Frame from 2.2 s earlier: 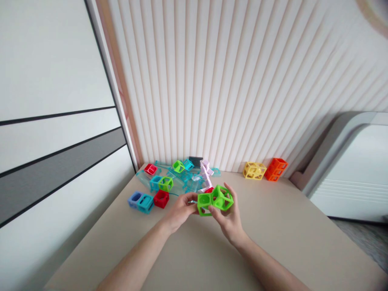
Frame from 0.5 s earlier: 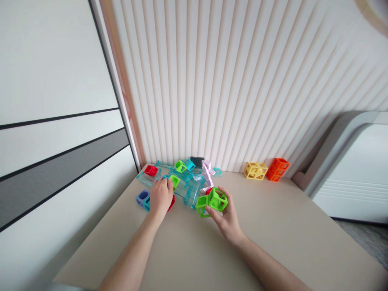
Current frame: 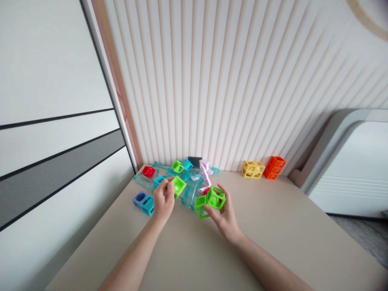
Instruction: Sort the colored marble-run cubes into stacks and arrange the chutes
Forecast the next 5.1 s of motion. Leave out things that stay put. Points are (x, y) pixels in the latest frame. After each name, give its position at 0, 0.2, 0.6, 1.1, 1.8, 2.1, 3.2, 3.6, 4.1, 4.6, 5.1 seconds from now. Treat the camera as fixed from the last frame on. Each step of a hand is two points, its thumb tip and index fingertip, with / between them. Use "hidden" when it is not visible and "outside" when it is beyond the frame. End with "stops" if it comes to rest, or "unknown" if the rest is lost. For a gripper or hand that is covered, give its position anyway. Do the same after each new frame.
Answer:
green marble-run cube: (178, 187) (187, 195) (195, 199) (201, 193) (201, 191) (201, 191) (198, 193) (200, 194) (202, 199) stops
left hand: (172, 182)/(175, 185) (189, 191)/(185, 191) (201, 204)/(193, 188) (204, 204)/(192, 180) (196, 193)/(198, 188) (198, 193)/(199, 188) (203, 199)/(199, 191) (207, 206)/(200, 192) (208, 210)/(203, 196) (210, 213)/(202, 189) (209, 210)/(202, 191)
right hand: (207, 206)/(217, 186) (206, 209)/(215, 186) (203, 214)/(209, 191) (212, 200)/(220, 186) (209, 201)/(213, 188) (211, 199)/(214, 186) (208, 205)/(214, 189) (214, 203)/(215, 192) (213, 200)/(212, 190) (214, 196)/(213, 190) (212, 196)/(208, 193)

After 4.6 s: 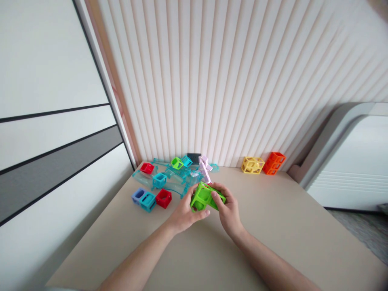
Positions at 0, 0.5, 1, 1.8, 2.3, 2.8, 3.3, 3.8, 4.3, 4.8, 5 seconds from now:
green cube assembly: (207, 197) (206, 198) (204, 195) (200, 198) (202, 198) (202, 198) (201, 197) (187, 181) (201, 188) stops
green marble-run cube: (202, 194) (201, 194) (198, 190) (193, 190) (195, 191) (194, 191) (194, 189) hidden hidden hidden hidden
green marble-run cube: (177, 163) (177, 163) (177, 163) (176, 162) (183, 154) (188, 149) (191, 146) (222, 178) (213, 198) (210, 198) (209, 197)
left hand: (209, 209)/(201, 186) (208, 206)/(201, 187) (205, 200)/(198, 184) (193, 205)/(198, 186) (194, 204)/(198, 188) (196, 203)/(199, 189) (195, 202)/(197, 186) (182, 188)/(186, 181) (197, 193)/(188, 176) (207, 206)/(191, 177) (205, 204)/(191, 177)
right hand: (213, 192)/(212, 186) (211, 192)/(207, 189) (227, 185)/(213, 181) (181, 166)/(175, 156) (184, 160)/(186, 152) (188, 154)/(192, 146) (190, 151)/(195, 144) (225, 175)/(218, 178) (213, 194)/(210, 184) (211, 196)/(208, 186) (216, 194)/(209, 186)

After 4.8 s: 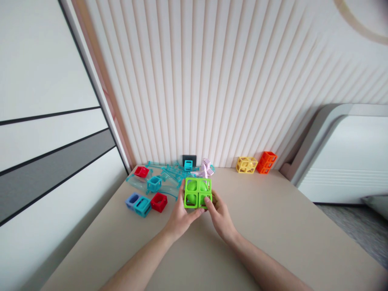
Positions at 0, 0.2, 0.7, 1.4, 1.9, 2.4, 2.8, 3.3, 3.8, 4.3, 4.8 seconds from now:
left hand: (202, 208)/(186, 180) (200, 206)/(186, 180) (199, 207)/(187, 182) (198, 206)/(184, 182) (199, 209)/(187, 183) (200, 211)/(190, 185) (200, 210)/(190, 184) (196, 208)/(188, 180) (195, 199)/(191, 187) (193, 195)/(189, 185) (195, 201)/(188, 183)
right hand: (206, 197)/(203, 188) (211, 195)/(205, 188) (210, 198)/(199, 197) (209, 198)/(201, 209) (211, 195)/(202, 202) (210, 196)/(206, 206) (211, 197)/(201, 200) (213, 196)/(203, 191) (206, 204)/(197, 193) (208, 200)/(201, 190) (208, 200)/(202, 190)

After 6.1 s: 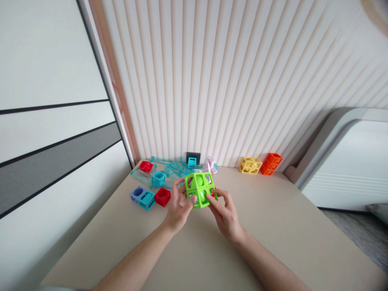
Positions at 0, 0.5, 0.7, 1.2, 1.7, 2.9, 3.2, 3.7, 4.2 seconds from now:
left hand: (195, 195)/(186, 179) (190, 195)/(189, 184) (192, 193)/(192, 184) (189, 187)/(187, 182) (193, 188)/(191, 178) (195, 190)/(201, 183) (195, 191)/(201, 183) (195, 191)/(201, 183) (192, 188)/(195, 179)
right hand: (212, 203)/(208, 195) (212, 203)/(222, 183) (212, 202)/(220, 182) (210, 205)/(215, 185) (215, 195)/(213, 180) (217, 192)/(210, 185) stops

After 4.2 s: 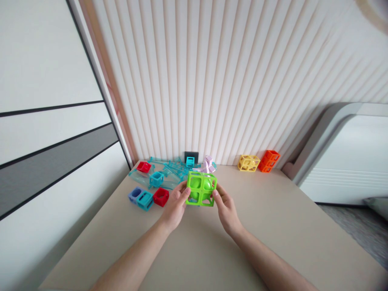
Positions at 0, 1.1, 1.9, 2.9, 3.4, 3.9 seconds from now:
green cube assembly: (201, 189) (206, 190) (254, 171) stops
left hand: (189, 187)/(192, 178) (202, 202)/(195, 181) (203, 204)/(206, 194) (204, 210)/(209, 197) (206, 215)/(213, 213) (196, 203)/(201, 195)
right hand: (213, 190)/(207, 181) (202, 205)/(209, 181) (244, 175)/(257, 167) (245, 175)/(259, 166) (222, 183)/(224, 174) (210, 192)/(205, 187)

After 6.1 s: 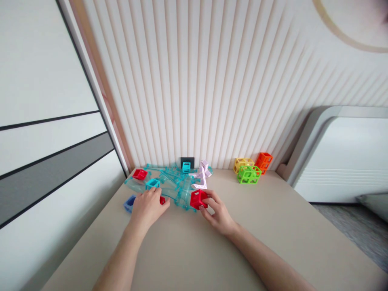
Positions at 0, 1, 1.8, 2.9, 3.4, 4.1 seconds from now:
red marble-run cube: (198, 200) (200, 199) (198, 199) (198, 200) (198, 201) (205, 193)
red marble-run cube: (162, 200) (165, 199) (167, 198) (166, 197) (160, 188) (188, 198)
left hand: (166, 197)/(160, 197) (163, 200)/(163, 193) (164, 194)/(164, 196) (162, 190)/(165, 193) (157, 183)/(159, 176) (186, 195)/(191, 191)
right hand: (202, 208)/(200, 206) (202, 206)/(199, 204) (202, 207)/(199, 206) (202, 208)/(198, 207) (202, 208)/(198, 206) (208, 197)/(205, 198)

